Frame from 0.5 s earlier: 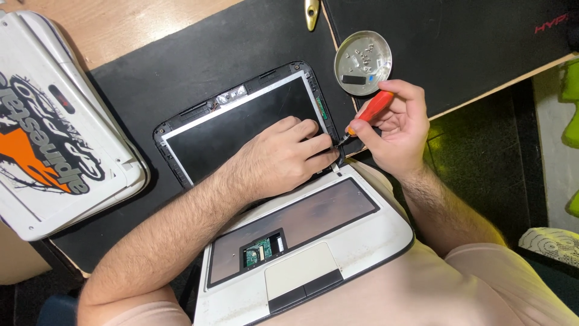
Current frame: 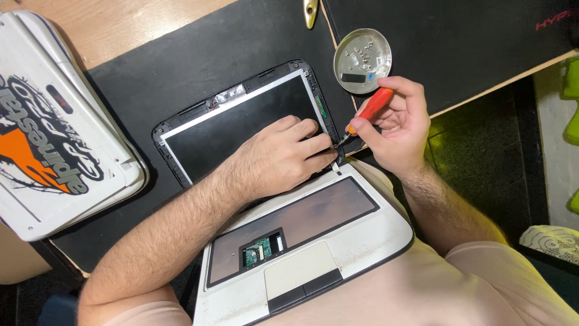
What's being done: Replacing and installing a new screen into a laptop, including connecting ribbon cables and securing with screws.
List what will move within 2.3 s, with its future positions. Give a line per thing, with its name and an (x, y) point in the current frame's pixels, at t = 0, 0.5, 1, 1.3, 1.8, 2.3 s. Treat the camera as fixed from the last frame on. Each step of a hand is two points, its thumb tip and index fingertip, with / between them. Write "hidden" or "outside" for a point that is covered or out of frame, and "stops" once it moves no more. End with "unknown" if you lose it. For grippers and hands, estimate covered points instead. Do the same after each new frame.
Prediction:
red-orange screwdriver: (368, 111) (368, 116) (352, 157) hidden hidden hidden
left hand: (328, 158)/(324, 156) (328, 160)/(326, 156) (326, 158)/(324, 155) (324, 158)/(324, 156) (319, 153)/(322, 160) (313, 154)/(327, 156)
right hand: (354, 118)/(385, 79) (352, 123)/(384, 86) (347, 161)/(349, 161) (350, 151)/(352, 151) (360, 143)/(360, 162) (363, 145)/(349, 154)

